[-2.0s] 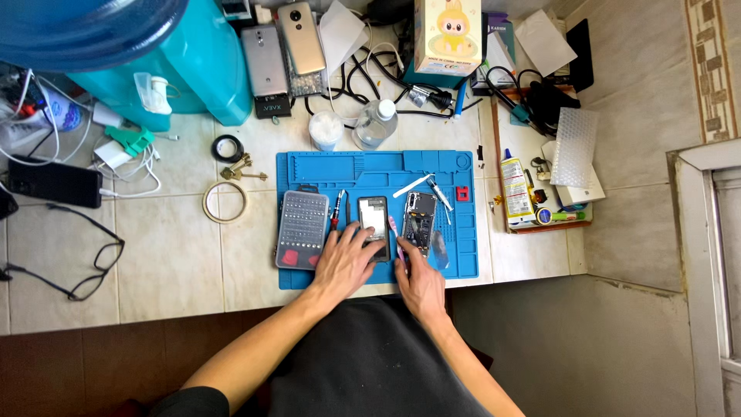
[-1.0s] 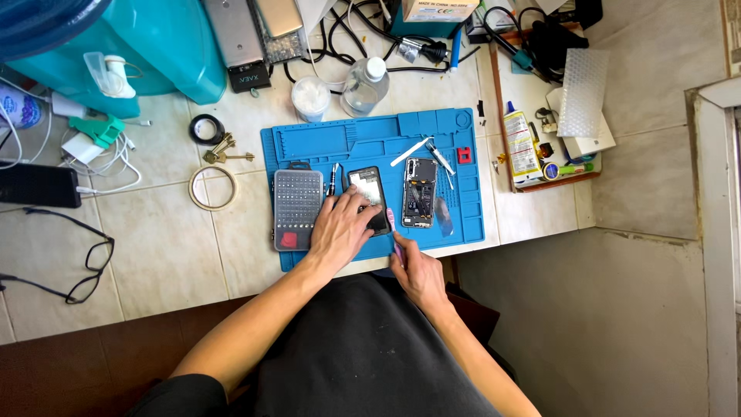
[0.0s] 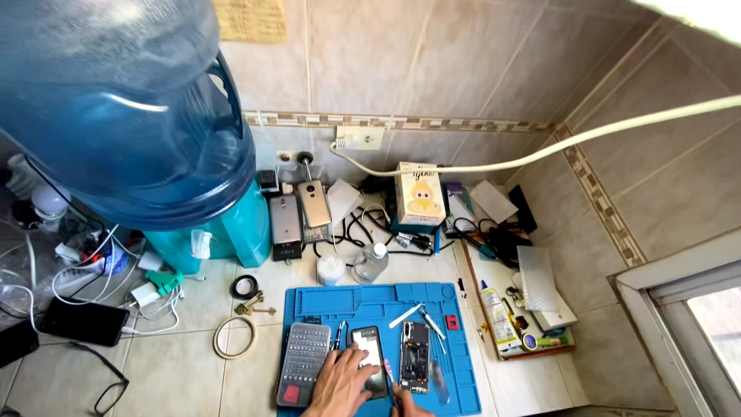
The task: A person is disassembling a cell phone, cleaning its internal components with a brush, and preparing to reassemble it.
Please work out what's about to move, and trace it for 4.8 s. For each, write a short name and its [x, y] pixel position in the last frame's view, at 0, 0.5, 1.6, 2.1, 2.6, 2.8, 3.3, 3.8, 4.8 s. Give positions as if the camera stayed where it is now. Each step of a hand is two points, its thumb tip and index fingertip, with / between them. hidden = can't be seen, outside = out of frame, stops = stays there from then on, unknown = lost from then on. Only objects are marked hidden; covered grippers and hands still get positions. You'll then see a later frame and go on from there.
pink and white toothbrush: [393, 388] [389, 381] [388, 366] [383, 356] [382, 353] [387, 380] [388, 380] [414, 341] [390, 331]
left hand: [368, 392]/[377, 363] [368, 399]/[376, 370] [369, 397]/[375, 369] [368, 395]/[374, 372] [367, 395]/[374, 373] [367, 393]/[374, 370] [367, 395]/[373, 372] [378, 377]/[376, 365] [376, 398]/[376, 338]
right hand: [388, 397]/[391, 381] [388, 402]/[390, 385] [386, 387]/[387, 370] [383, 378]/[384, 365] [381, 373]/[384, 363] [388, 398]/[389, 387] [390, 393]/[391, 382] [411, 361]/[419, 339] [385, 353]/[393, 337]

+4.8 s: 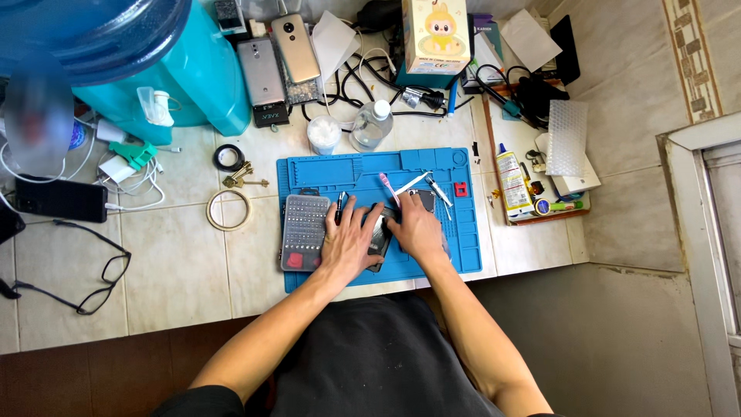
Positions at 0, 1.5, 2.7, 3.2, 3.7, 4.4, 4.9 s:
black phone back cover: [377, 237] [385, 224] [373, 223] stops
pink and white toothbrush: [395, 198] [421, 229] [408, 248] [394, 262] [387, 241] [398, 274] [391, 251]
left hand: [380, 261]/[379, 206] [369, 212]/[364, 201] [373, 258]/[375, 234] stops
right hand: [389, 220]/[398, 205] [401, 243]/[402, 241] [415, 261]/[413, 235] [396, 275]/[395, 253] [387, 255]/[387, 237] [398, 284]/[397, 267] [394, 264]/[391, 248]

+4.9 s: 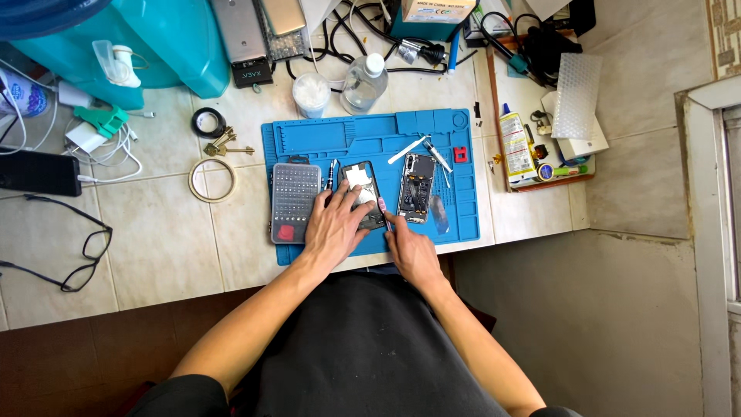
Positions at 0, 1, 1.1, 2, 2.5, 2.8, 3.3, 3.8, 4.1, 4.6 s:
black phone back cover: [364, 195] [362, 195] [363, 195] [364, 199] [362, 201] [361, 201] [361, 200] [364, 209] stops
pink and white toothbrush: [388, 224] [386, 235] [379, 219] [382, 236] [376, 231] [373, 215] [368, 194] [382, 195] [368, 186] [381, 179]
left hand: [367, 232]/[373, 205] [365, 232]/[372, 206] [364, 233]/[371, 207] [365, 235]/[370, 209] [366, 236]/[369, 214] [365, 237]/[370, 210] [364, 236]/[369, 212] [363, 238]/[368, 221] stops
right hand: [391, 237]/[388, 221] [394, 249]/[390, 231] [389, 233]/[385, 217] [389, 231]/[386, 214] [381, 220]/[378, 208] [373, 207]/[375, 192] [376, 197]/[372, 181] [399, 194]/[390, 184] [385, 183]/[377, 179] [394, 174]/[391, 175]

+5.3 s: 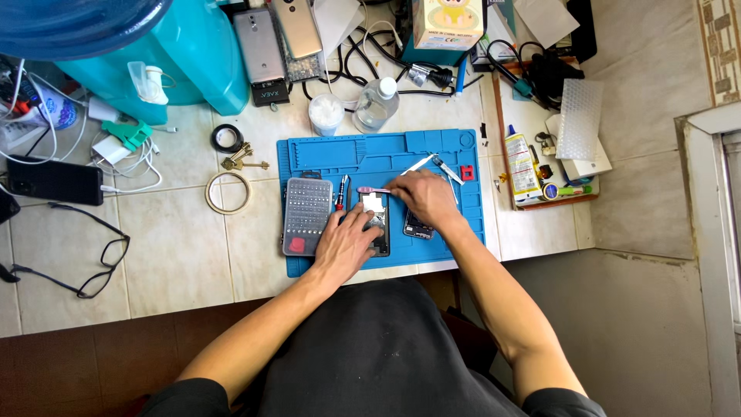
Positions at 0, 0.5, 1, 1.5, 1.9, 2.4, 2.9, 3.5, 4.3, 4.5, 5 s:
black phone back cover: [374, 224] [375, 224] [375, 224] [380, 221] [388, 212] [377, 215] [352, 210] [376, 221] [360, 215] [358, 213] [361, 192]
pink and white toothbrush: [388, 191] [402, 184] [384, 173] [395, 184] stops
syringe with green needle: [449, 171] [449, 171] [449, 171] [449, 171] [449, 171] [449, 171] [449, 171] [453, 172] [459, 196] [461, 202] [470, 188]
left hand: [373, 253]/[379, 234] [373, 253]/[378, 235] [373, 251]/[377, 234] [374, 245]/[381, 230] [384, 207]/[375, 220] [380, 192]/[384, 189] [305, 185]/[362, 169] [341, 193]/[387, 182] [329, 179]/[377, 175] [323, 174]/[377, 172] [306, 160]/[375, 147]
right hand: [393, 190]/[393, 191] [403, 186]/[403, 185] [374, 198]/[379, 188] [383, 199]/[389, 195] [403, 184]/[403, 174] [393, 216]/[397, 237] [395, 235]/[387, 254] [453, 191]/[459, 178] [455, 200]/[468, 203] [457, 202]/[466, 207] [458, 198]/[475, 193]

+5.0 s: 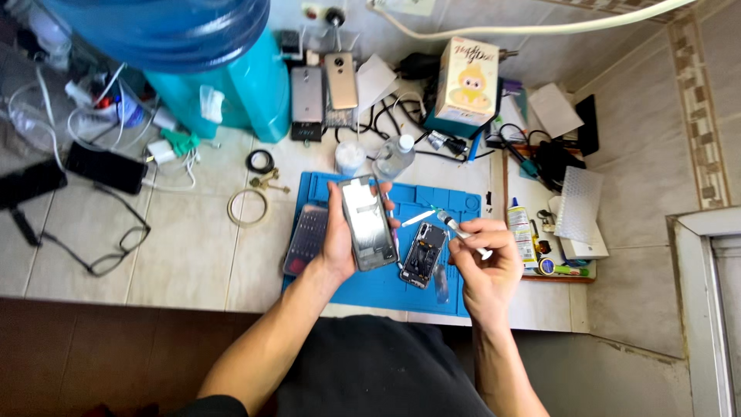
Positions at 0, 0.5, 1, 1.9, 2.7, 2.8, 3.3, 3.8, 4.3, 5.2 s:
black phone back cover: [367, 222] [381, 219] [393, 212] [394, 206] [388, 205] [388, 203] [387, 202] [388, 202] [387, 205] [389, 212]
syringe with green needle: [463, 235] [479, 232] [452, 228] [455, 223] [458, 221] [464, 221] [478, 218] [484, 215] [479, 206] [473, 188]
left hand: [325, 185]/[387, 186] [339, 184]/[401, 182] [353, 176]/[421, 175] [353, 171]/[418, 169] [345, 166]/[412, 167] [346, 165]/[413, 166] [344, 164]/[409, 164] [346, 164]/[409, 167] [345, 168]/[407, 169] [349, 176]/[407, 178]
right hand: [450, 239]/[465, 237] [474, 236]/[515, 209] [452, 233]/[480, 206] [460, 223]/[487, 200] [463, 220]/[491, 198] [468, 221]/[496, 199] [482, 217]/[511, 197] [488, 213]/[519, 195] [483, 204]/[514, 184] [477, 184]/[506, 163]

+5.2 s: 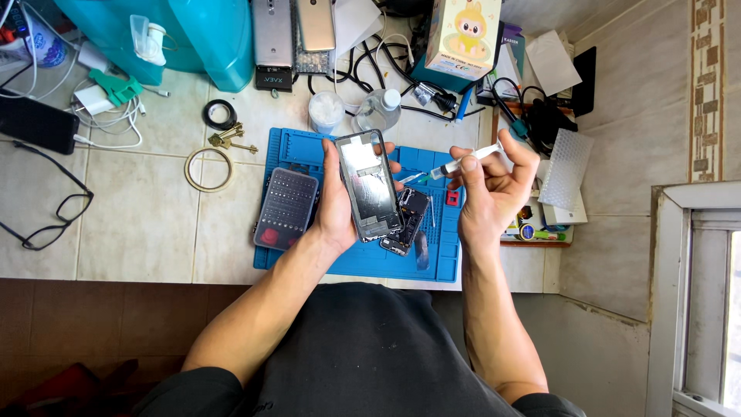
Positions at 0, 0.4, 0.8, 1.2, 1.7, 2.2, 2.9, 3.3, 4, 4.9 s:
black phone back cover: [369, 185] [374, 192] [378, 200] [383, 205] [387, 214] [393, 220] [393, 218] [392, 219] [390, 217] [384, 198]
syringe with green needle: [464, 162] [464, 153] [468, 141] [473, 136] [476, 132] [447, 134] [464, 135] [477, 139] [426, 160] [395, 193]
left hand: [322, 144]/[391, 145] [329, 148]/[397, 153] [338, 153]/[404, 161] [344, 159]/[410, 170] [349, 167]/[416, 179] [349, 173]/[424, 187] [354, 170]/[424, 185] [356, 170]/[423, 186] [348, 167]/[421, 186] [347, 143]/[414, 165]
right hand: [469, 158]/[504, 134] [469, 149]/[502, 126] [473, 139]/[507, 115] [476, 132]/[512, 110] [479, 128]/[516, 105] [453, 131]/[486, 108] [469, 131]/[502, 109] [481, 135]/[515, 114] [434, 152]/[463, 120] [393, 192]/[407, 155]

